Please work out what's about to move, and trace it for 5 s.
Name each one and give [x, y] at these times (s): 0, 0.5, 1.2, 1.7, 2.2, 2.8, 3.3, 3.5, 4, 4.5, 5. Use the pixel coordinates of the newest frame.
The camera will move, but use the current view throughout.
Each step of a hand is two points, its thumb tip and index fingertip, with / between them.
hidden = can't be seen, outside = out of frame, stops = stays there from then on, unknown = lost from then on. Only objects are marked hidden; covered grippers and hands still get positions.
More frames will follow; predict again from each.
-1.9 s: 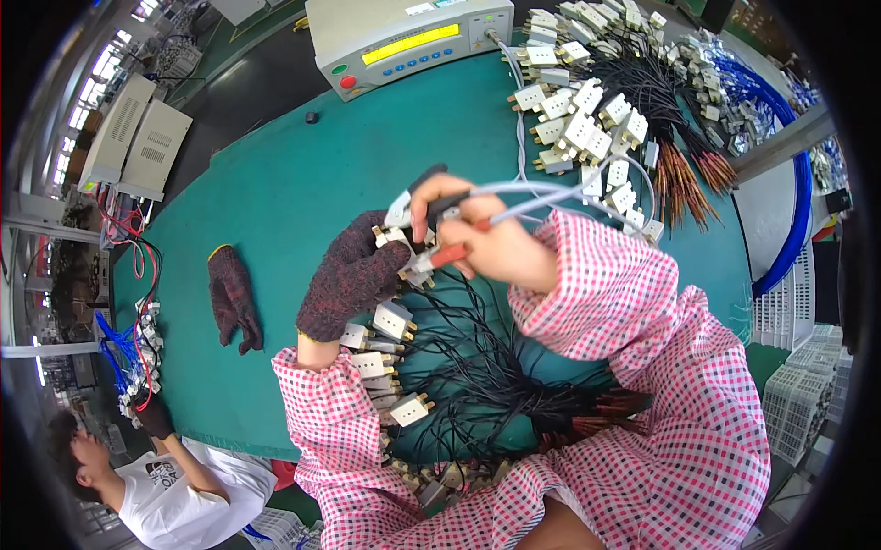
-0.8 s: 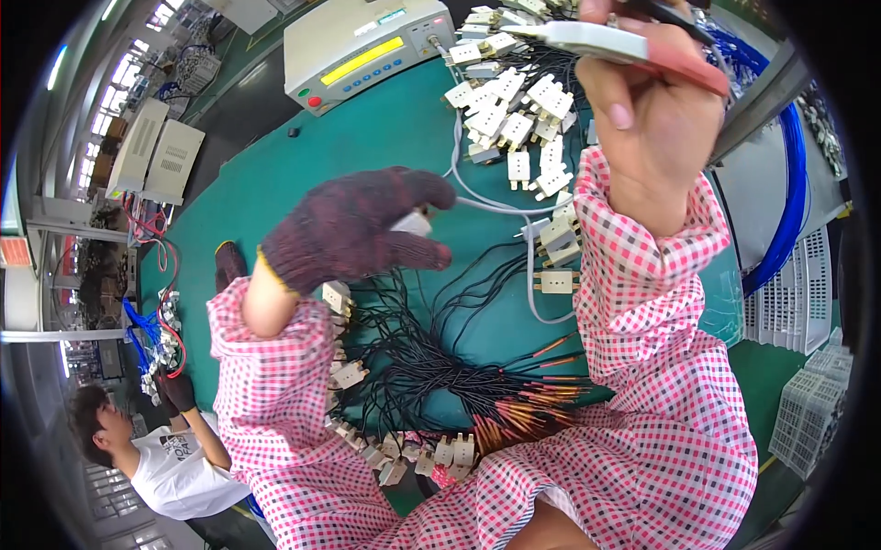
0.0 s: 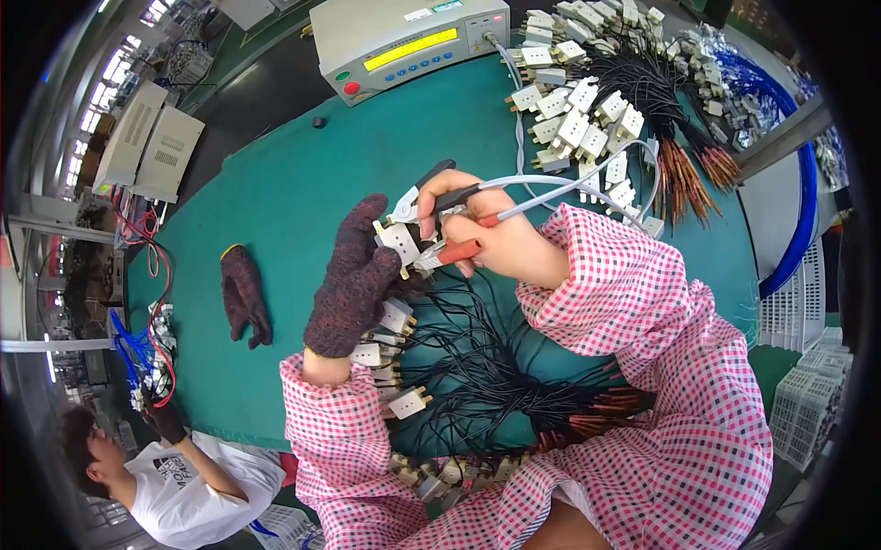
red and black test clips with grey leads: [438, 228] [433, 226] [462, 175] hidden hidden hidden [815, 145] [620, 95] [491, 210] [500, 221] [486, 235]
white plug with black wire: [398, 245] [394, 245] [379, 268] hidden hidden hidden hidden hidden hidden hidden hidden
white plug with black wire: hidden hidden hidden hidden [599, 250] [585, 233] [438, 237] [409, 228] [420, 231] [441, 236] [436, 237]
left hand: [391, 251]/[388, 206] [391, 248]/[380, 205] [375, 264]/[377, 214] [518, 287]/[532, 256] [606, 270]/[598, 234] [596, 272]/[602, 221] [489, 271]/[453, 208] [448, 238]/[407, 192] [469, 254]/[401, 198] [489, 261]/[410, 197] [483, 263]/[408, 204]
right hand: [449, 232]/[425, 229] [445, 231]/[419, 224] [470, 180]/[444, 155] unknown

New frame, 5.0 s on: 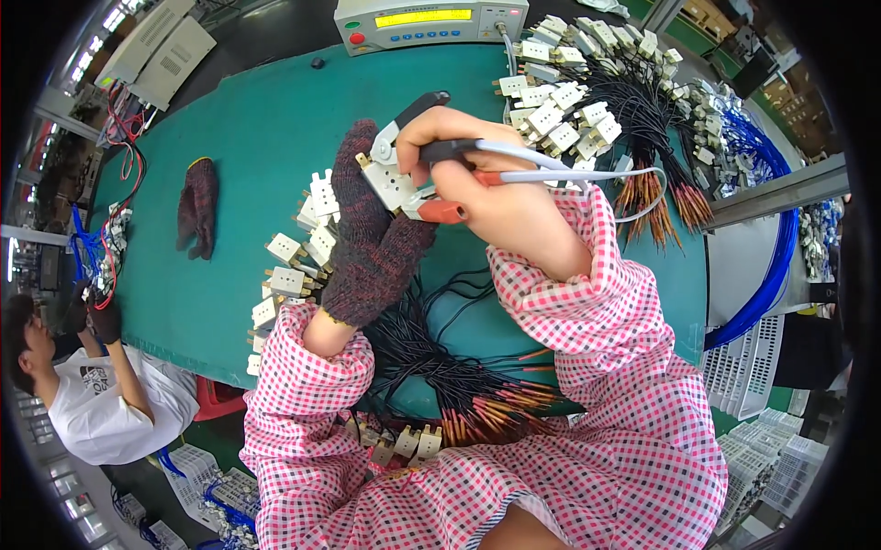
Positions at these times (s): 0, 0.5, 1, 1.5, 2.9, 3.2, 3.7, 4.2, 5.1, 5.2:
red and black test clips with grey leads: [429, 176] [569, 120] [796, 217] [809, 218] [778, 151] [416, 156] [364, 184] [379, 178] [658, 75] [730, 100]
white plug with black wire: [387, 179] [339, 185] [349, 184] stops
white plug with black wire: hidden hidden [579, 273] [572, 261] [446, 200] [322, 196] [314, 196] [328, 188] [285, 220] hidden
left hand: [426, 216]/[371, 144] [392, 206]/[324, 141] [468, 252]/[470, 223] [561, 291]/[570, 236] [451, 216]/[435, 185] [288, 168]/[327, 162] [277, 188]/[304, 159] [298, 185]/[306, 153] [300, 213]/[275, 175] [314, 215]/[299, 180]
right hand: [439, 167]/[410, 163] [584, 117]/[578, 94] [802, 221]/[803, 224] [805, 235]/[803, 237] [781, 158]/[783, 121] [432, 146]/[397, 129] [375, 182]/[349, 170] [389, 168]/[359, 166] [655, 54]/[644, 45] [730, 88]/[734, 59]

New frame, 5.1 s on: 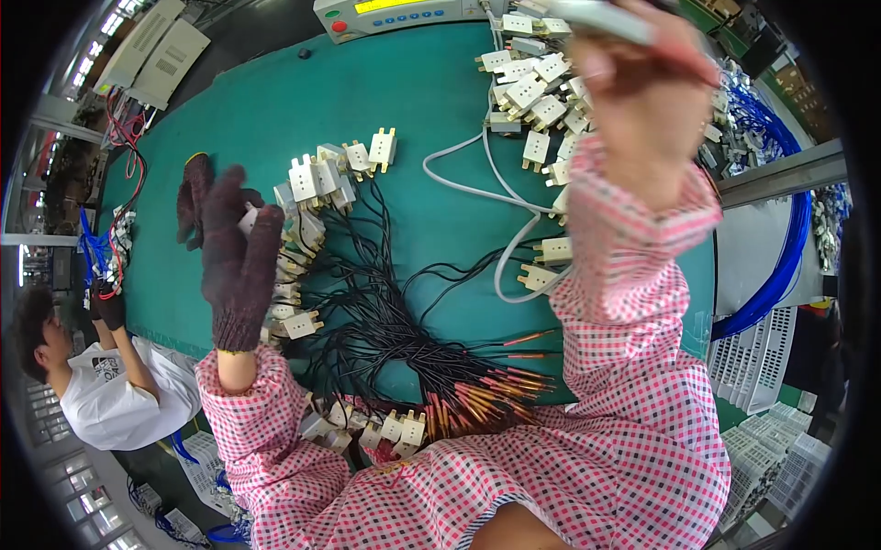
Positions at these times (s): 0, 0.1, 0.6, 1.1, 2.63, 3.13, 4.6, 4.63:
red and black test clips with grey leads: [633, 30] [728, 60] [822, 150] hidden [778, 104] [345, 128] [334, 133] [326, 133]
white plug with black wire: [600, 223] [600, 223] [600, 223] hidden [356, 130] [290, 147] [302, 152] [294, 156]
left hand: [270, 209]/[247, 173] [287, 209]/[270, 176] [553, 258]/[555, 220] [561, 314]/[549, 275] [391, 181]/[407, 144] [267, 119]/[282, 107] [309, 163]/[279, 120] [302, 155]/[271, 119]
right hand: [628, 7]/outside [727, 46]/[727, 9] unknown

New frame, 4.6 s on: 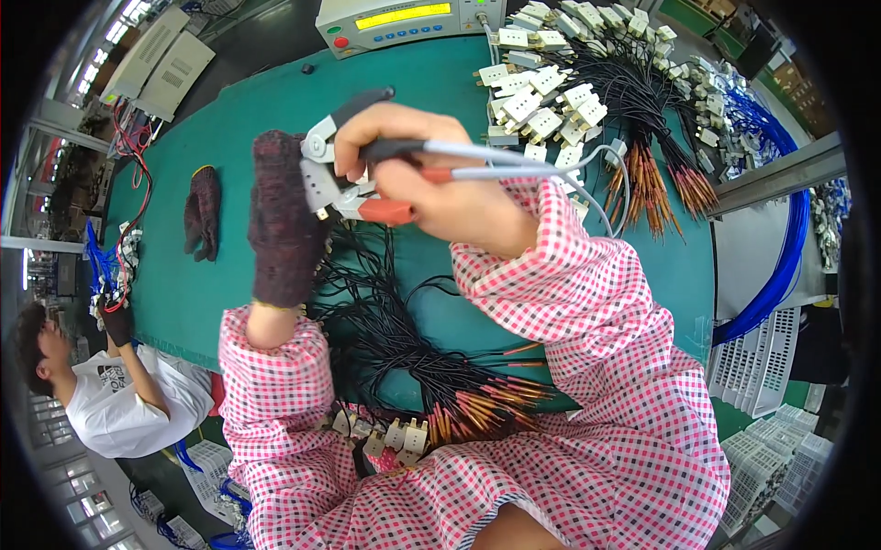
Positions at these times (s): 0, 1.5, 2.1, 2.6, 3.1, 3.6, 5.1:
red and black test clips with grey leads: [361, 172] [768, 104] [691, 69] [423, 118] [425, 122] [433, 119] [672, 59]
white plug with black wire: hidden [543, 333] [445, 116] [369, 137] [380, 135] [391, 138] hidden
white plug with black wire: [550, 301] [550, 301] [550, 301] [550, 301] [550, 301] [550, 301] [548, 362]
left hand: [326, 179]/[295, 143] [568, 332]/[565, 308] [451, 115]/[461, 105] [337, 128]/[382, 104] [349, 131]/[389, 111] [370, 131]/[408, 108] [538, 374]/[556, 351]
right hand: [390, 158]/[359, 152] [797, 135]/[790, 86] [688, 59]/[668, 24] [438, 111]/[401, 102] [443, 111]/[408, 104] [441, 117]/[412, 112] [669, 51]/[667, 15]

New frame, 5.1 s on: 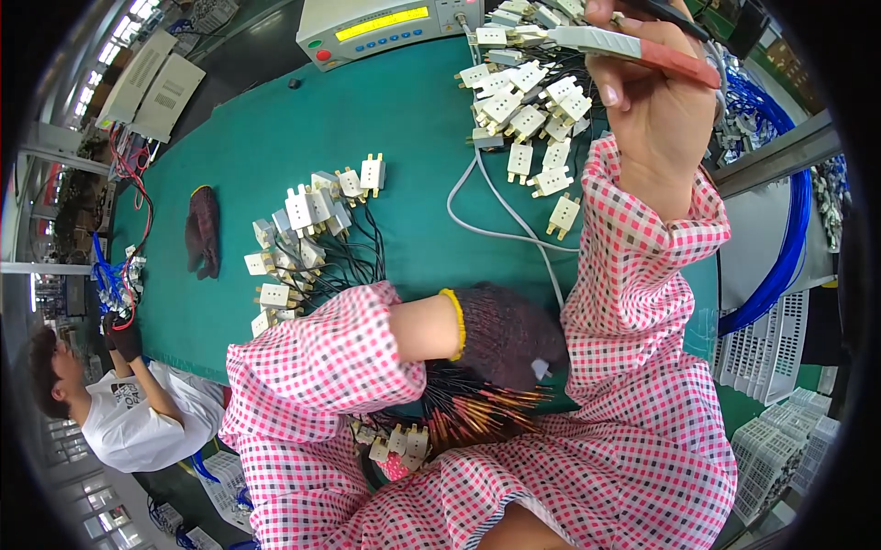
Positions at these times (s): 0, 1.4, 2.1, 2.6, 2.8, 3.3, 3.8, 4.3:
red and black test clips with grey leads: [644, 34] [352, 172] [354, 166] [490, 116] [562, 97] [502, 86] [456, 82] [462, 95]
bundle of black wires with white plugs and copper tips: [434, 378] [434, 378] [434, 378] [434, 378] [434, 378] [434, 378] [434, 378] [416, 364]
white plug with black wire: [540, 368] [318, 184] [323, 187] hidden hidden hidden hidden hidden
left hand: [534, 379]/[553, 354] [290, 176]/[324, 144] [297, 177]/[332, 145] [248, 240]/[230, 200] [297, 322]/[270, 282] [445, 433]/[434, 414] [427, 426]/[412, 402] [423, 413]/[414, 383]
right hand: [640, 26]/outside [367, 165]/[333, 162] [371, 163]/[336, 156] [487, 100]/[474, 104] [549, 87]/[554, 84] [403, 55]/[399, 84] [464, 80]/[481, 89] [458, 364]/[467, 345]

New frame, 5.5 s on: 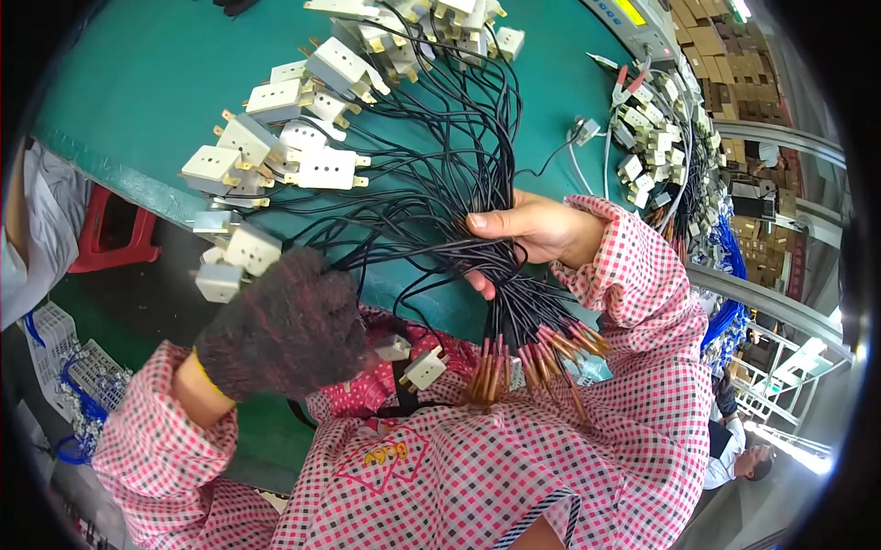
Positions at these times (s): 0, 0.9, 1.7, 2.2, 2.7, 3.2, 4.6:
bundle of black wires with white plugs and copper tips: [482, 241] [552, 246] [449, 96] [437, 100] [434, 108] [407, 122] [419, 108]
left hand: [360, 351]/[345, 332] [420, 320]/[425, 295] [394, 180]/[405, 148] [364, 194]/[383, 159] [404, 164]/[403, 145] [361, 133]/[363, 157] [506, 239]/[497, 230]
right hand: [471, 216]/[448, 250] [539, 187]/[515, 242] [474, 66]/[408, 73] [464, 76]/[407, 82] [449, 80]/[405, 91] [434, 89]/[395, 100] [407, 107]/[377, 109]

